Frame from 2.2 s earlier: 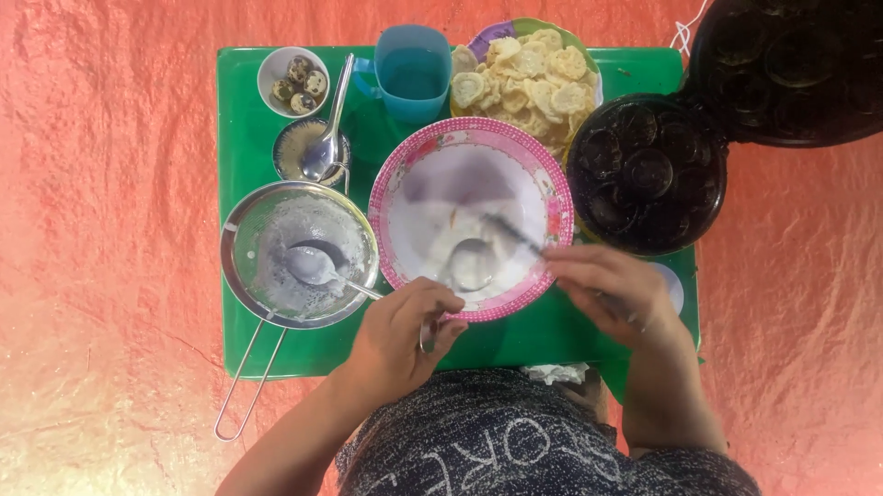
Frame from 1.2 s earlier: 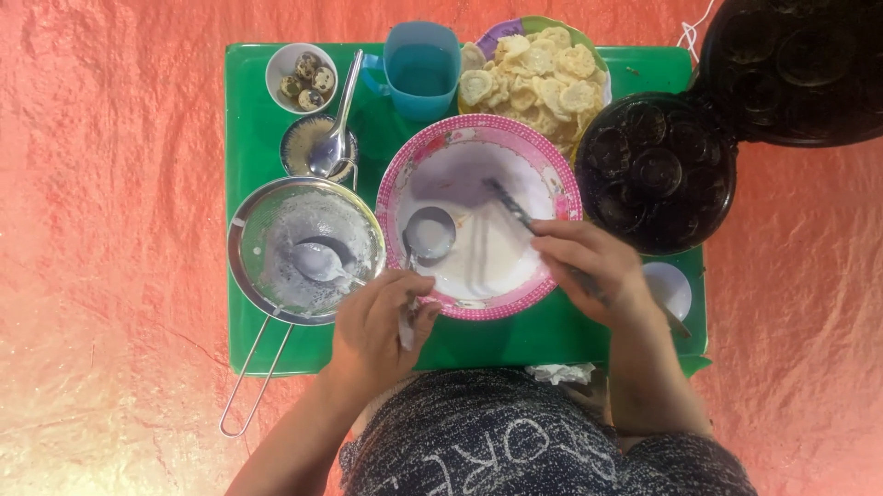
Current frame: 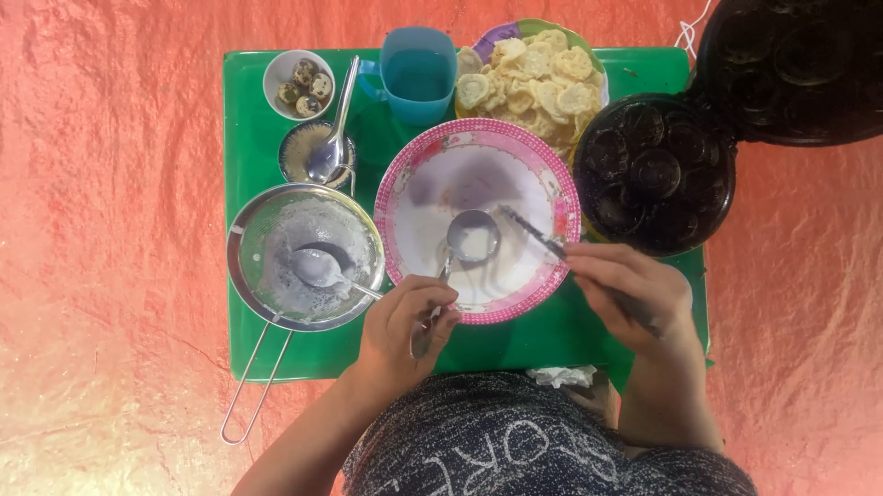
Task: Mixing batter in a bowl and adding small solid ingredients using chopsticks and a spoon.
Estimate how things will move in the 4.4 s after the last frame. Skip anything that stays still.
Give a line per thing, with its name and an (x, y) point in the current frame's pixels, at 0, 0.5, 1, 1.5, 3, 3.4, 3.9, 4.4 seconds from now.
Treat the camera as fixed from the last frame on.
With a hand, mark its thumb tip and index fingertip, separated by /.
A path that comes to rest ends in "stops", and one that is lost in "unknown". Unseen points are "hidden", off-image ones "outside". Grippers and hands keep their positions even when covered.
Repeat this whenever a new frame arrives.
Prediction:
metal ladle: (448, 265) (412, 245) (437, 222) (427, 229) (437, 273) (438, 223) (439, 225) (426, 225)
pair of black chopsticks: (577, 266) (507, 266) (534, 243) (519, 244) (558, 290) (529, 249) (539, 240) (517, 248)
left hand: (455, 311)/(452, 297) (435, 285)/(431, 271) (437, 242)/(432, 235) (428, 247)/(429, 245) (418, 263)/(422, 237) (434, 250)/(435, 226) (427, 245)/(428, 230) (451, 262)/(444, 241)
right hand: (579, 278)/(567, 268) (510, 281)/(495, 276) (531, 250)/(519, 244) (517, 257)/(506, 253) (558, 294)/(541, 288) (525, 259)/(511, 249) (540, 249)/(528, 241) (516, 256)/(501, 251)

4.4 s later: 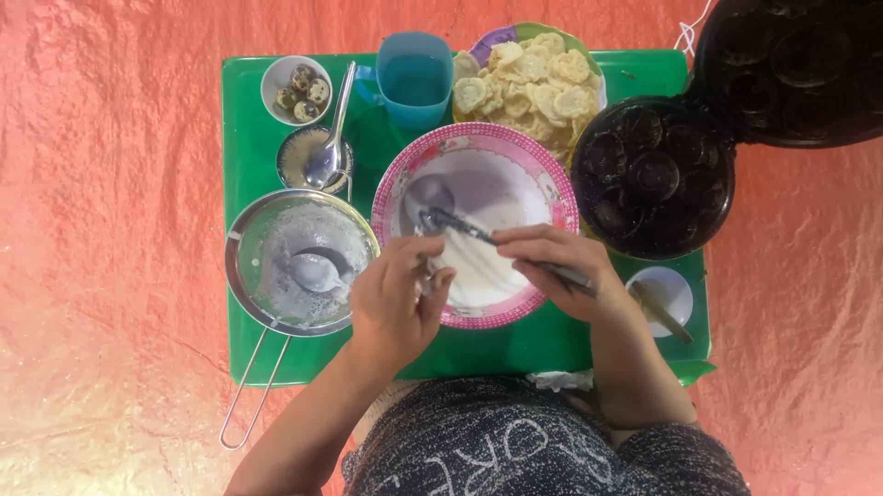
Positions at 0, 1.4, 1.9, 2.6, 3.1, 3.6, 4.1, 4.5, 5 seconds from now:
metal ladle: (422, 230) (426, 241) (423, 240) (432, 241) (432, 282) (432, 288) (431, 309) (432, 262) (471, 265)
pair of black chopsticks: (513, 252) (633, 250) (633, 253) (555, 262) (562, 288) (569, 295) (570, 307) (565, 276) (596, 283)
pink-rimmed mixing bowl: (475, 225) (475, 225) (475, 225) (475, 225) (475, 225) (475, 225) (482, 256) stops
left hand: (447, 267)/(440, 246) (382, 341)/(390, 332) (397, 334)/(406, 324) (423, 278)/(420, 261) (420, 300)/(420, 262) (409, 293)/(412, 266) (400, 291)/(409, 271) (423, 295)/(422, 272) (457, 293)/(461, 271)
right hand: (512, 260)/(497, 255) (656, 255)/(649, 235) (661, 265)/(656, 244) (548, 271)/(541, 260) (565, 284)/(554, 280) (575, 290)/(563, 290) (572, 298)/(563, 301) (566, 277)/(563, 274) (588, 286)/(579, 274)

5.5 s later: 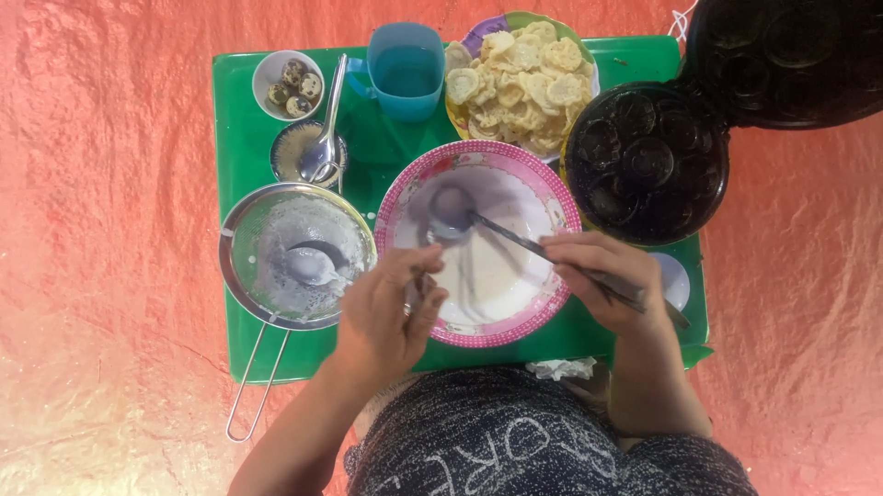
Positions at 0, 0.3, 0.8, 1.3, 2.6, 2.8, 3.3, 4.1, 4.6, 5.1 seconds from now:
metal ladle: (433, 237) (462, 256) (428, 228) (417, 233) (459, 277) (469, 237) (426, 227) (419, 244) (459, 290) (418, 267)
pair of black chopsticks: (557, 259) (585, 262) (526, 236) (527, 241) (604, 250) (615, 247) (611, 241) (623, 240) (582, 276) (538, 282)
left hand: (436, 289)/(436, 256) (437, 276)/(441, 254) (420, 271)/(419, 253) (409, 273)/(406, 254) (437, 283)/(446, 262) (435, 250)/(440, 240) (396, 295)/(393, 287) (436, 379)/(424, 371) (440, 319)/(440, 300) (428, 303)/(415, 276)
right hand: (553, 267)/(544, 259) (577, 262)/(572, 250) (527, 242)/(520, 237) (527, 244)/(518, 240) (612, 254)/(607, 243) (632, 254)/(627, 243) (639, 243)/(630, 231) (674, 240)/(660, 232) (595, 272)/(582, 263) (541, 283)/(532, 277)

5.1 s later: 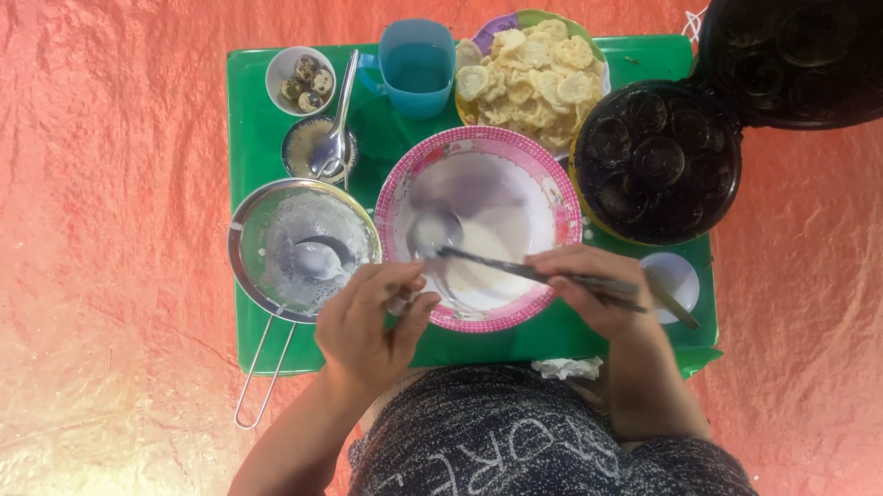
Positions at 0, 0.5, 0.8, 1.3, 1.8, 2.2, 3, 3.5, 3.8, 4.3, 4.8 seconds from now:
metal ladle: (422, 259) (421, 226) (413, 232) (466, 266) (412, 228) (449, 281) (435, 220) (429, 247) (426, 263) (419, 263) (420, 268)
pair of black chopsticks: (542, 277) (536, 250) (514, 246) (583, 282) (583, 246) (610, 268) (619, 245) (628, 235) (627, 236) (620, 235) (562, 266)
left hand: (431, 294)/(419, 267) (422, 259)/(416, 239) (427, 252)/(407, 223) (453, 266)/(454, 261) (441, 275)/(432, 262) (453, 291)/(441, 282) (425, 251)/(422, 233) (431, 308)/(416, 295) (427, 341)/(418, 325) (434, 349)/(421, 331) (426, 284)/(410, 271)
right hand: (546, 278)/(536, 272) (534, 253)/(526, 247) (511, 255)/(503, 250) (586, 274)/(576, 271) (576, 250)/(572, 242) (613, 258)/(605, 253) (637, 236)/(624, 226) (674, 223)/(649, 217) (680, 226)/(655, 220) (664, 233)/(650, 227) (566, 277)/(564, 261)

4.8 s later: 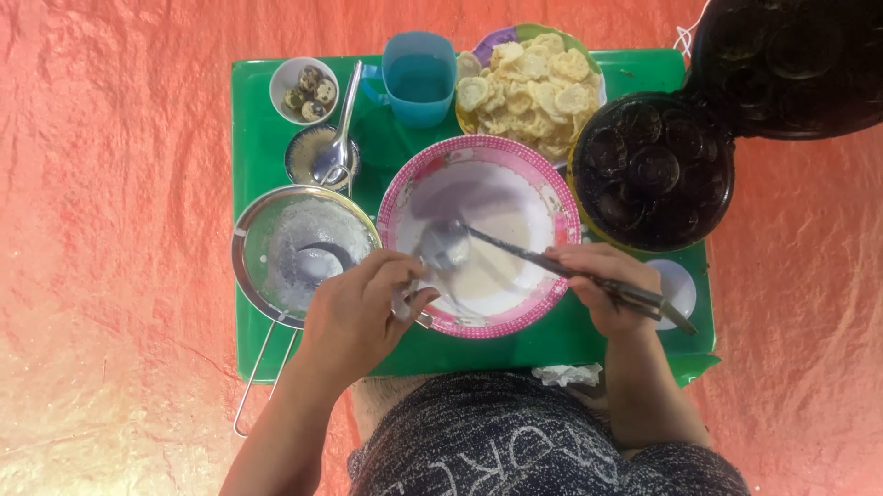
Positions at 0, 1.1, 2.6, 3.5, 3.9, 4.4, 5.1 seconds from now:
metal ladle: (425, 270) (444, 266) (490, 263) (456, 275) (484, 275) (500, 277) (494, 275)
pair of black chopsticks: (563, 269) (567, 267) (601, 268) (568, 282) (530, 294) (544, 307) (536, 301)
left hand: (431, 286)/(415, 273) (448, 280)/(439, 270) (488, 280)/(483, 268) (458, 287)/(449, 276) (502, 297)/(500, 269) (486, 389)/(485, 372) (447, 406)/(452, 398)
right hand: (567, 280)/(565, 264) (561, 269)/(553, 258) (593, 266)/(585, 256) (562, 284)/(552, 276) (524, 303)/(518, 274) (520, 318)/(519, 304) (513, 317)/(502, 305)

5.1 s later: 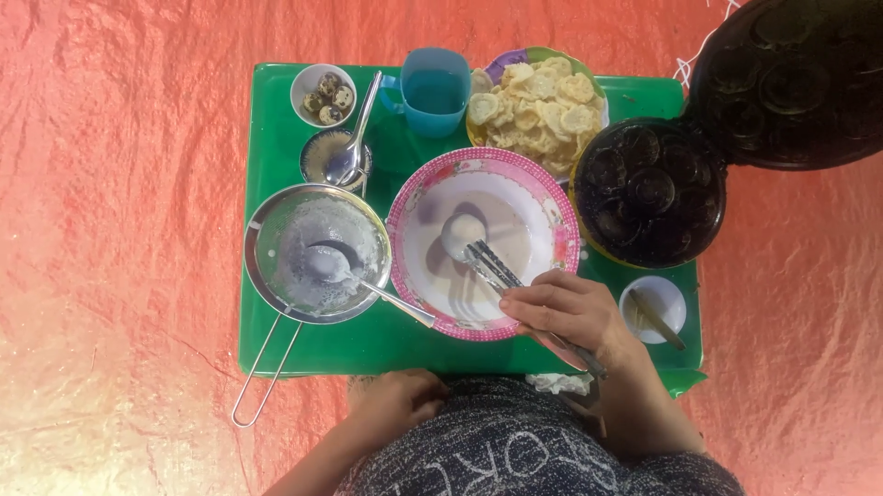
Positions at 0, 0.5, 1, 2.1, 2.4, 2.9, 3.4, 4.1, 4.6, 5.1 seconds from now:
metal ladle: (497, 280) (487, 279) (495, 294) (473, 286) (451, 293) (451, 247) (474, 271) (443, 245) (481, 264) (439, 249)
pair of black chopsticks: (535, 306) (520, 300) (529, 318) (507, 312) (540, 314) (526, 270) (594, 285) (592, 276) (638, 281) (613, 273)
left hand: (441, 408)/(446, 401) (419, 392)/(415, 409) (423, 386)/(408, 397) (491, 319)/(477, 254) (442, 315)/(446, 311) (458, 271)/(446, 265) (472, 273)/(463, 270) (455, 261)/(441, 256) (468, 269)/(465, 254) (422, 270)/(417, 257)
right hand: (512, 321)/(503, 309) (493, 322)/(486, 311) (499, 330)/(493, 320) (501, 328)/(488, 300) (520, 325)/(516, 296) (509, 278)/(505, 261) (577, 276)/(576, 253) (587, 279)/(581, 267) (654, 278)/(642, 267) (630, 263)/(608, 262)

